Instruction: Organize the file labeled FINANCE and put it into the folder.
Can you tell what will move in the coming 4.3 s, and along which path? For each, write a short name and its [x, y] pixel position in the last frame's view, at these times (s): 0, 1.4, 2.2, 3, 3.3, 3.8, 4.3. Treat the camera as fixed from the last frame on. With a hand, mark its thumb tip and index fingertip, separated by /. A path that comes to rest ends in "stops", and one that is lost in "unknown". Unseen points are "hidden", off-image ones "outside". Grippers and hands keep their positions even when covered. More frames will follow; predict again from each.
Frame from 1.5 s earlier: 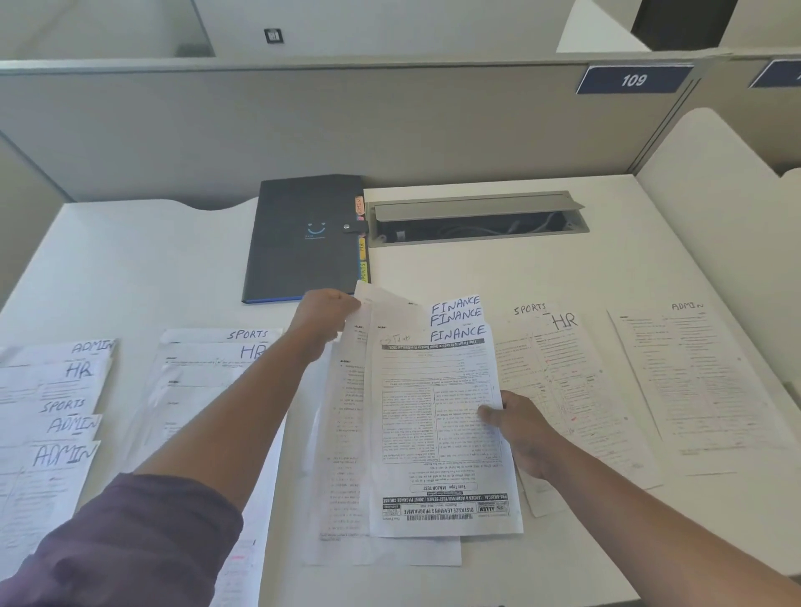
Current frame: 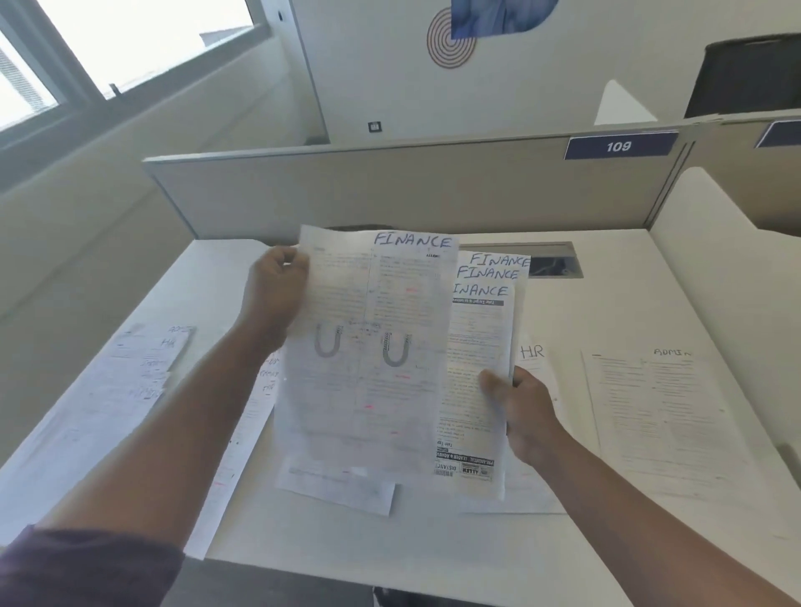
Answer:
stack of FINANCE papers: [476, 375] [456, 359] [457, 378] [454, 363] [437, 382] [424, 388] [424, 401]
left hand: [305, 253]/[315, 266] [387, 355]/[395, 345] [408, 383]/[415, 378] [374, 377]/[335, 355] [366, 382]/[362, 364] [355, 410]/[365, 392] [355, 421]/[364, 403]
right hand: [480, 377]/[478, 373] [499, 375]/[493, 360] [501, 403]/[494, 395] [510, 399]/[507, 379] [502, 392]/[498, 370] [495, 415]/[486, 413] [491, 425]/[484, 402]

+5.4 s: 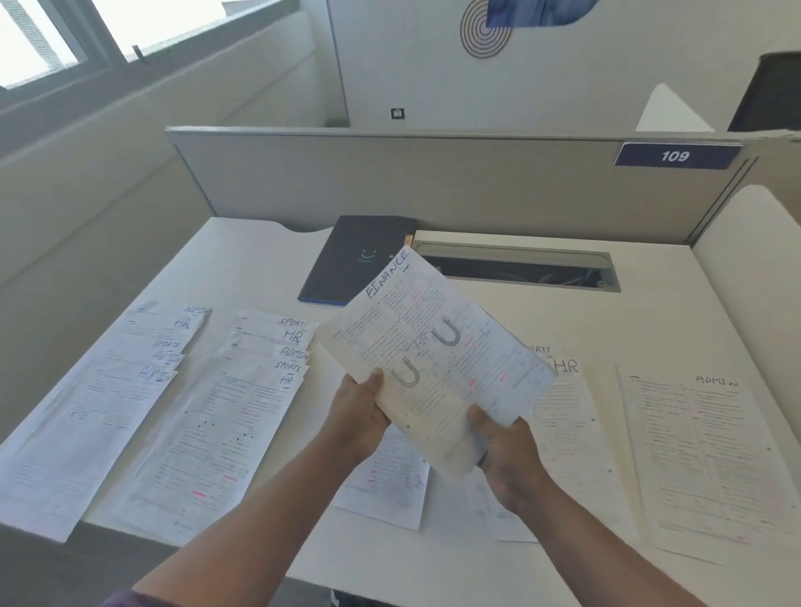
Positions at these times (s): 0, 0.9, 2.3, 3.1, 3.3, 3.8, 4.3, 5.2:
stack of FINANCE papers: [434, 359] [351, 332] [459, 288] [451, 282] [445, 283] [447, 285] [450, 282] [454, 275]
left hand: [380, 374]/[388, 355] [329, 329]/[341, 326] [374, 299]/[367, 285] [387, 262]/[380, 268] [402, 257]/[388, 262] [410, 254]/[403, 266] [384, 311]/[381, 272] [343, 261]/[346, 284]
right hand: [471, 409]/[468, 388] [384, 353]/[379, 348] [472, 313]/[470, 306] [466, 304]/[463, 300] [464, 304]/[461, 302] [466, 305]/[463, 303] [467, 303]/[464, 299] [467, 300]/[465, 292]

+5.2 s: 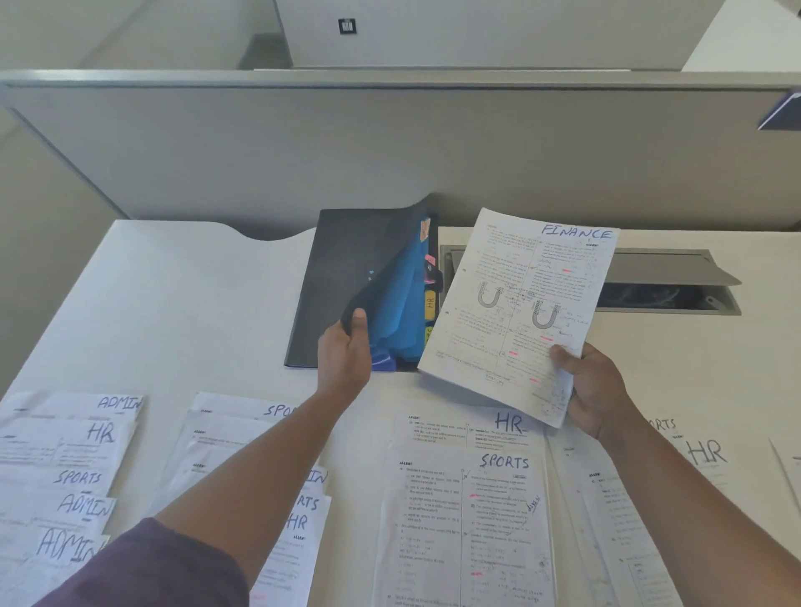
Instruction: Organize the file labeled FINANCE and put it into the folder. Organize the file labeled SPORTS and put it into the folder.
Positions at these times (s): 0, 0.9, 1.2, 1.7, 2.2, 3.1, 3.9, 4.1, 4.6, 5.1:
stack of FINANCE papers: [522, 313] [487, 248] [459, 261] [433, 270] [409, 332] hidden hidden hidden hidden hidden
SPORTS sheet: [467, 532] [467, 532] [467, 532] [467, 532] [467, 532] [467, 532] [467, 532] [467, 532] [452, 541] [451, 521]
left hand: [356, 310]/[364, 346] [339, 316]/[344, 350] [341, 319]/[345, 348] [350, 315]/[348, 358] [361, 309]/[369, 333] [413, 386]/[401, 339] outside/[397, 537] outside/[402, 576] outside outside
right hand: [549, 354]/[541, 339] [525, 271]/[510, 268] [504, 279]/[494, 281] [453, 279]/[443, 274] [399, 291]/[392, 292] [450, 372]/[453, 360] [562, 587]/[566, 565] outside outside outside

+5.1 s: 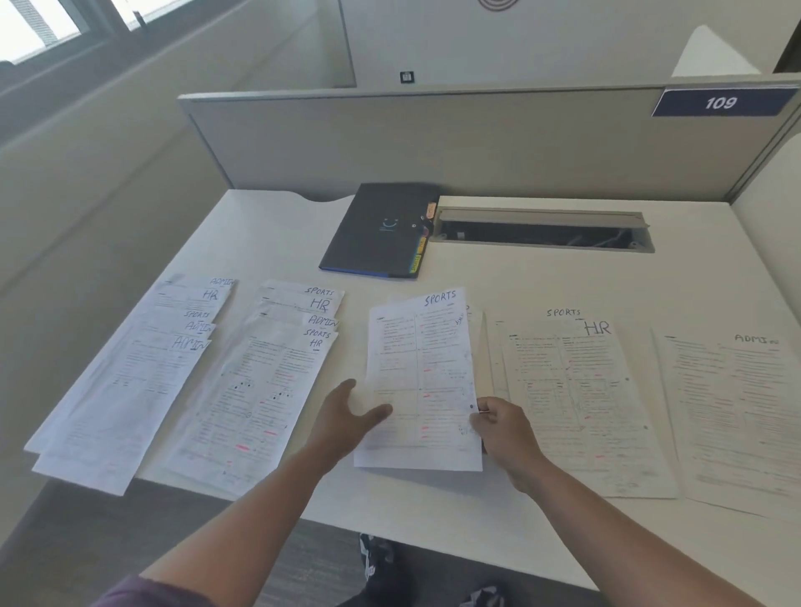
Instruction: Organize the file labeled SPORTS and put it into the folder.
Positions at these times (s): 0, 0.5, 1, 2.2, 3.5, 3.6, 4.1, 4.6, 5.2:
SPORTS sheet: [421, 382] [380, 385] [381, 382] [373, 388] [370, 385] [372, 383] [373, 376] [377, 363] [383, 335]
SPORTS sheet: [313, 334] hidden hidden hidden [265, 378] [257, 378] [227, 354] [177, 286] [206, 295]
left hand: [391, 404]/[352, 380] [324, 417]/[325, 411] [250, 377]/[243, 365] [225, 336]/[225, 337] [243, 342]/[239, 345] [239, 337]/[231, 341] [201, 298]/[194, 304] [148, 238]/[157, 239] [153, 237]/[155, 244]
right hand: [474, 416]/[461, 412] [425, 412]/[418, 407] [382, 389]/[372, 384] [349, 389]/[343, 382] [344, 388]/[338, 382] [344, 385]/[339, 379] [349, 373]/[341, 370] [352, 362]/[344, 357] [322, 335]/[317, 330]

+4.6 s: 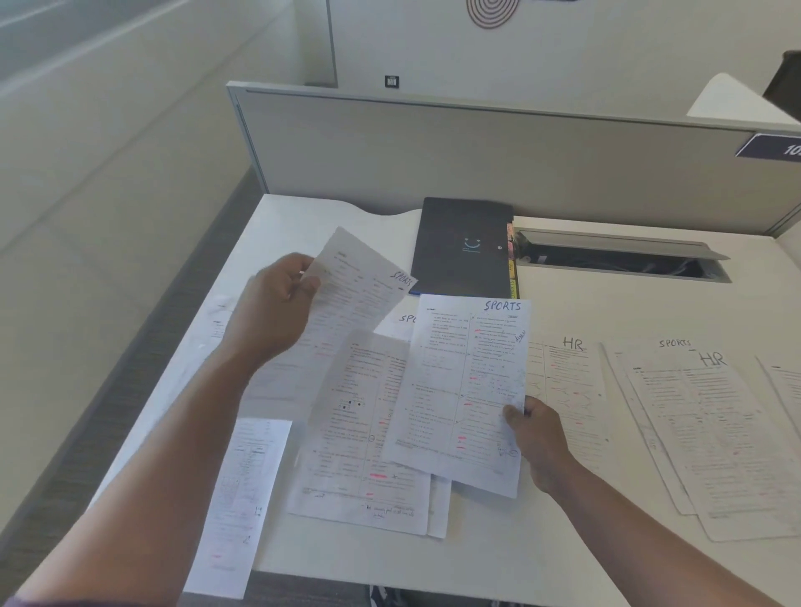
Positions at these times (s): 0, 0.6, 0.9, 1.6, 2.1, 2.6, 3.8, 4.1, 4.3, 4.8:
SPORTS sheet: [461, 393] [477, 365] [474, 352] [442, 330] [438, 387] [437, 404] [213, 435] [215, 425] stops
SPORTS sheet: [323, 328] [358, 338] [388, 419] [436, 351] hidden hidden hidden hidden hidden hidden
left hand: [311, 272]/[324, 273] [312, 269]/[319, 278] [344, 334]/[350, 347] [360, 314]/[359, 326] [368, 409]/[390, 381] [383, 418]/[385, 399] [160, 451]/[170, 441] [166, 439]/[172, 432] stops
right hand: [510, 408]/[498, 402] [491, 381]/[479, 375] [475, 396]/[462, 392] [488, 385]/[478, 367] [469, 417]/[462, 399] [482, 410]/[470, 403] [273, 409]/[263, 407] [298, 367]/[293, 357] [297, 353]/[293, 338] [281, 357]/[287, 347]

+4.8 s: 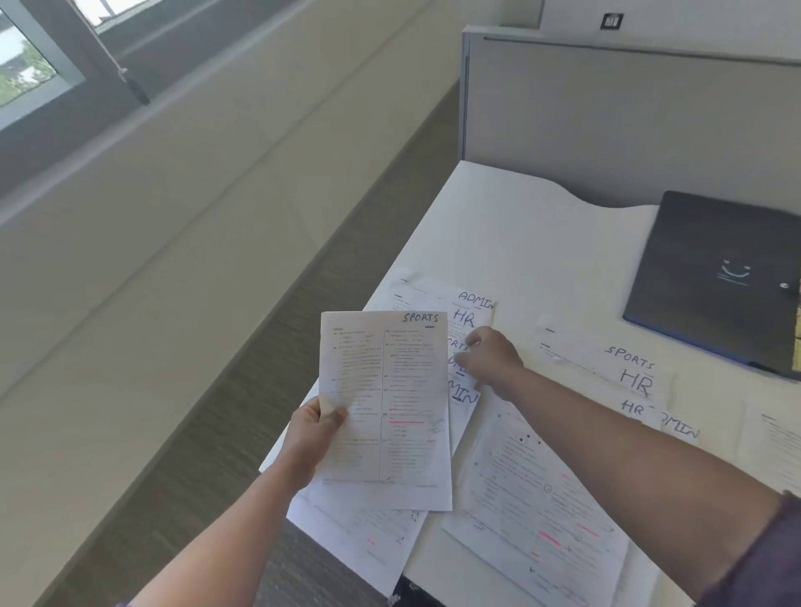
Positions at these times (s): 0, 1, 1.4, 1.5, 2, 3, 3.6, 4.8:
SPORTS sheet: [384, 408] [384, 408] [385, 404] [386, 407] [388, 408] [291, 325] [366, 385] [448, 483]
SPORTS sheet: [458, 345] [455, 338] [423, 296] [424, 293] [437, 280] [492, 336] [492, 390] [566, 592]
left hand: [344, 409]/[347, 406] [345, 407]/[348, 404] [344, 409]/[348, 403] [345, 411]/[349, 406] [346, 413]/[349, 406] [239, 354]/[245, 350] [322, 383]/[328, 371] [391, 472]/[403, 446]
right hand: [460, 358]/[467, 348] [460, 343]/[463, 348] [469, 303]/[468, 318] [472, 298]/[468, 311] [512, 239]/[499, 236] [560, 215]/[542, 211] [515, 262]/[507, 260] [553, 458]/[532, 429]

